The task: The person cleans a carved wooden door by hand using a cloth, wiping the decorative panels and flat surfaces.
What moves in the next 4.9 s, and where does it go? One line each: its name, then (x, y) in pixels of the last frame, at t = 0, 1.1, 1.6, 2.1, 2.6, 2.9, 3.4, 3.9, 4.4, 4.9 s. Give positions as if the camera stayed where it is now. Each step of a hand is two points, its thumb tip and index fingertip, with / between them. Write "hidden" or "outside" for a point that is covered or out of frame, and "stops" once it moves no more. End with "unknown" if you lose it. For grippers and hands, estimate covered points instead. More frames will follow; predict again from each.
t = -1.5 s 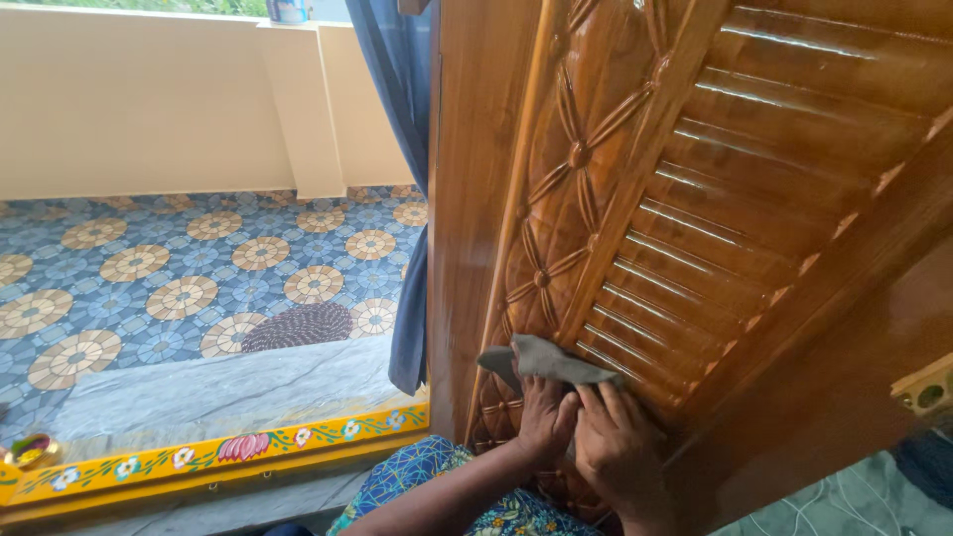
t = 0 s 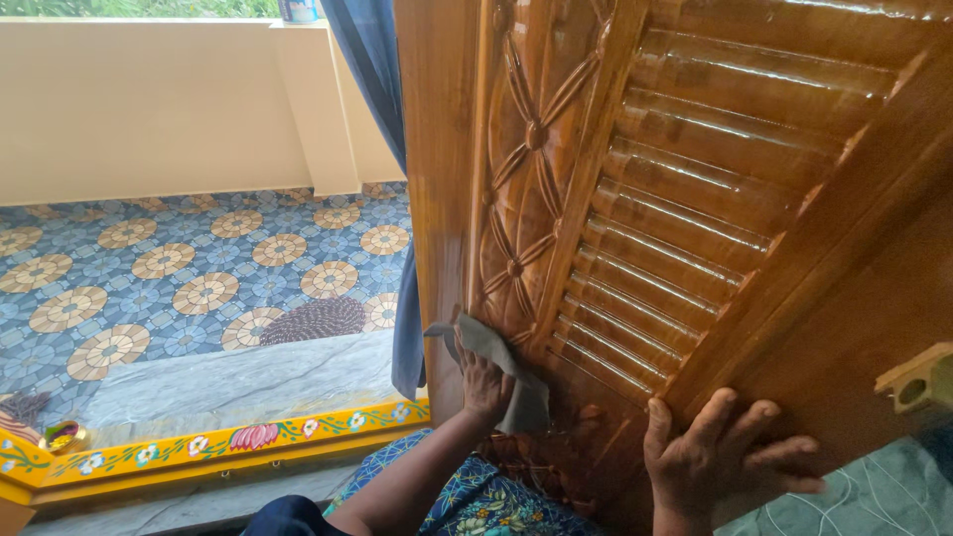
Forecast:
grey cleaning cloth: (494, 369) (614, 114) (598, 297) (560, 401) (543, 409) (558, 333) (722, 185) (804, 353) (708, 418) (628, 411)
left hand: (514, 373)/(494, 338) (682, 89)/(635, 2) (661, 327)/(634, 286) (597, 424)/(586, 398) (568, 429)/(566, 405) (608, 359)/(594, 309) (837, 203)/(808, 99) (848, 416)/(892, 360) (720, 459)/(753, 436) (631, 442)/(647, 419)
right hand: (658, 404)/(725, 400) (652, 399)/(719, 402) (656, 406)/(721, 398) (656, 404)/(724, 397) (659, 404)/(727, 397) (658, 405)/(728, 394) (662, 404)/(726, 408) (686, 477)/(774, 476) (651, 477)/(672, 446) (604, 418)/(618, 404)

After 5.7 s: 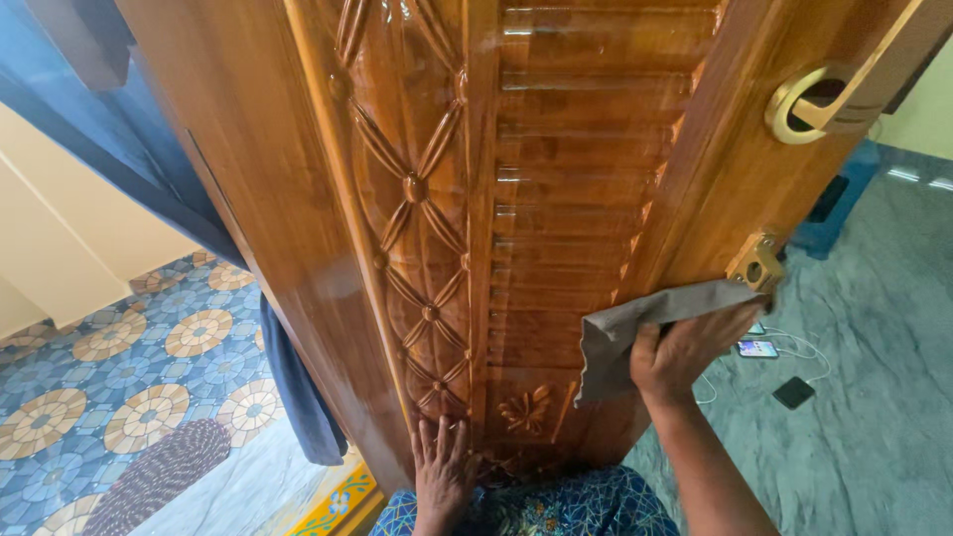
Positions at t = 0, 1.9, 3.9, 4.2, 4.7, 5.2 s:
grey cleaning cloth: (655, 328) (386, 166) (516, 174) (535, 266) (525, 341) (525, 369)
left hand: (477, 455)/(462, 421) (451, 449)/(436, 422) (454, 464)/(427, 441) (455, 465)/(432, 440) (507, 479)/(494, 456) (577, 422)/(549, 372)
right hand: (645, 321)/(726, 285) (316, 194)/(319, 94) (506, 154)/(534, 41) (504, 290)/(507, 228) (504, 347)/(514, 298) (546, 381)/(552, 350)

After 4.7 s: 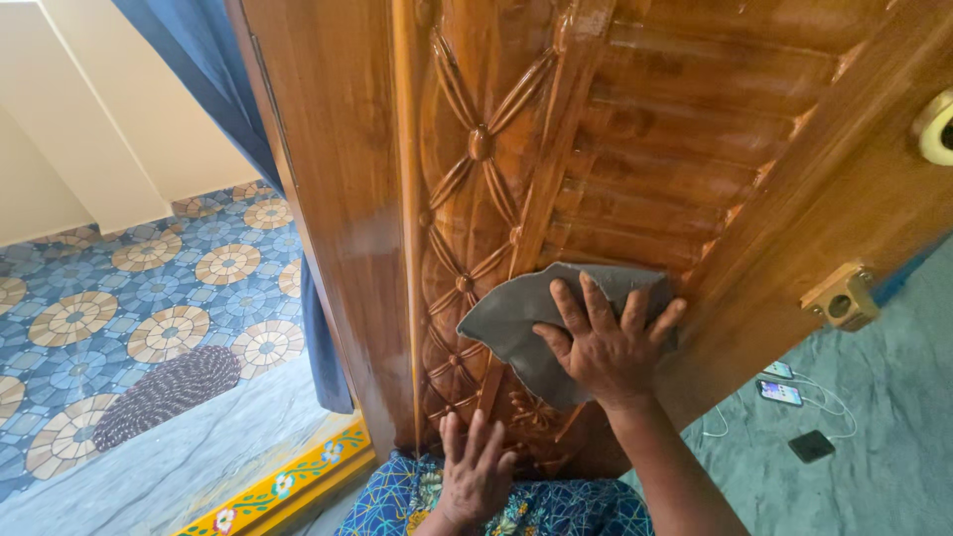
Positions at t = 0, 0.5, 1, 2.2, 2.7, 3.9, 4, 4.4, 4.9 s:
grey cleaning cloth: (563, 325) (554, 354) (563, 359) (498, 335) (496, 408) (406, 173) (390, 197) (405, 322) (418, 395)
left hand: (512, 458)/(504, 433) (599, 417)/(580, 361) (603, 369)/(578, 323) (546, 319)/(508, 310) (524, 406)/(507, 376) (455, 143)/(398, 70) (434, 168)/(384, 93) (415, 304)/(358, 265) (443, 383)/(393, 357)
right hand: (539, 327)/(561, 278) (572, 370)/(584, 341) (649, 365)/(654, 343) (655, 365)/(694, 330) stops

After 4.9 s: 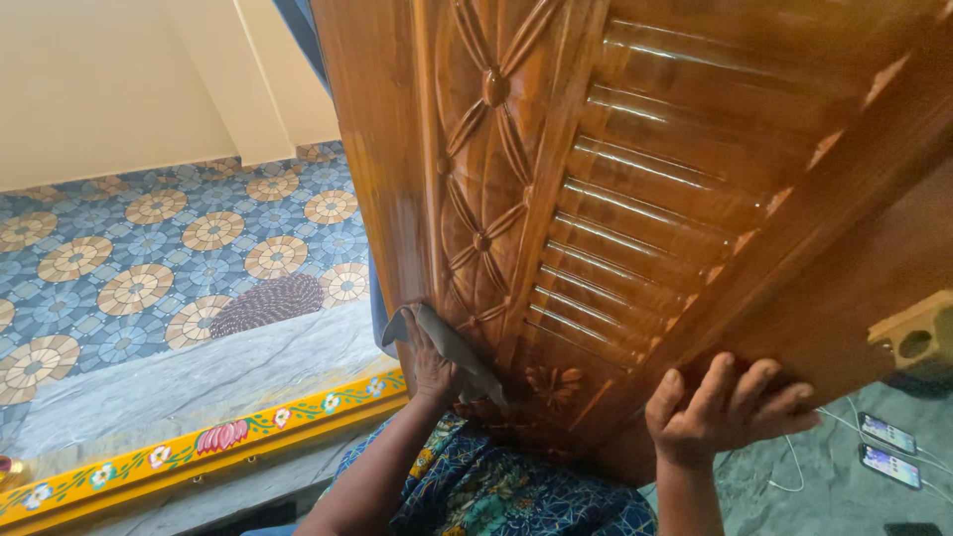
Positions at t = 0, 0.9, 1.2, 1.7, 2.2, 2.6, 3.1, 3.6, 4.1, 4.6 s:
grey cleaning cloth: (441, 348) (642, 161) (683, 273) (625, 361) (578, 369) (616, 349) (743, 176) (744, 203) (716, 342) (673, 417)
left hand: (467, 344)/(426, 307) (776, 109)/(708, 31) (801, 323)/(785, 239) (690, 406)/(712, 370) (567, 418)/(580, 380) (511, 405)/(516, 369) (508, 403)/(514, 376) (505, 405)/(510, 382) stops
right hand: (676, 379)/(730, 351) (689, 388)/(741, 367) (719, 427)/(762, 397) (603, 433)/(636, 385) (545, 398)/(590, 355) (570, 327)/(626, 288) (808, 68)/(906, 44) (776, 167)/outside (679, 320)/(811, 299) (637, 418)/(741, 406)

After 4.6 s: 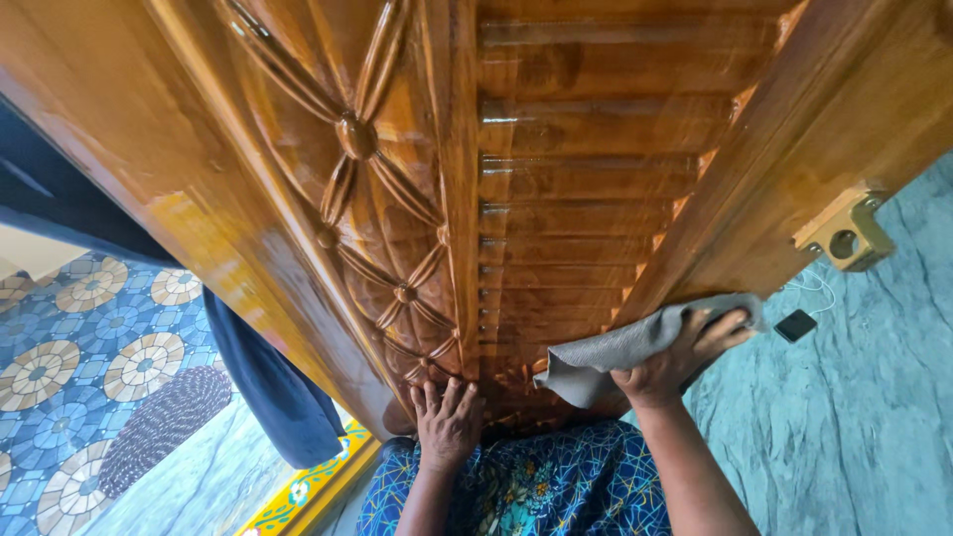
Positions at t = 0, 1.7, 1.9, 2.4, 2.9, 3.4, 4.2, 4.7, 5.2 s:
grey cleaning cloth: (640, 345) (626, 100) (646, 141) (663, 272) (709, 319) (839, 295) (868, 255) (699, 376) (839, 172)
left hand: (480, 405)/(472, 386) (482, 406)/(477, 380) (481, 406)/(476, 380) (477, 414)/(467, 381) (487, 425)/(472, 393) (506, 424)/(496, 393) (510, 426)/(504, 399) (508, 428)/(504, 401) (514, 432)/(512, 405)
right hand: (611, 361)/(688, 310) (708, 45)/outside (664, 100)/outside (616, 279)/(690, 194) (698, 332)/(809, 263) (860, 219)/(887, 157) (920, 179)/(939, 177) (740, 335)/(737, 338) (851, 191)/(868, 154)

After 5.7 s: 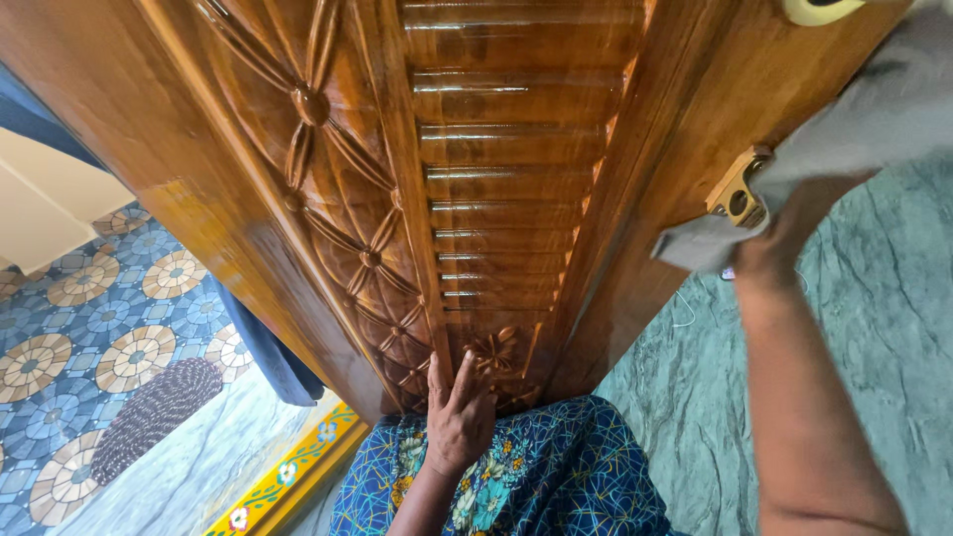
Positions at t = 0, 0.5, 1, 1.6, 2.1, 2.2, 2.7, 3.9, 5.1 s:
grey cleaning cloth: (819, 164) (617, 285) (583, 291) (611, 130) (612, 161) (613, 202) (560, 311) (398, 115) (433, 358)
left hand: (489, 397)/(488, 371) (570, 431)/(583, 413) (616, 344)/(605, 289) (667, 119)/(663, 30) (656, 161)/(653, 77) (650, 199)/(650, 136) (584, 308)/(584, 281) (451, 68)/outside (447, 360)/(422, 334)
right hand: (761, 189)/(827, 124) (564, 310)/(580, 273) (566, 328)/(567, 283) (565, 325)/(587, 287) (561, 336)/(580, 305) (561, 339)/(579, 308) (569, 344)/(575, 314) (557, 337)/(574, 307) (551, 336)/(569, 302)

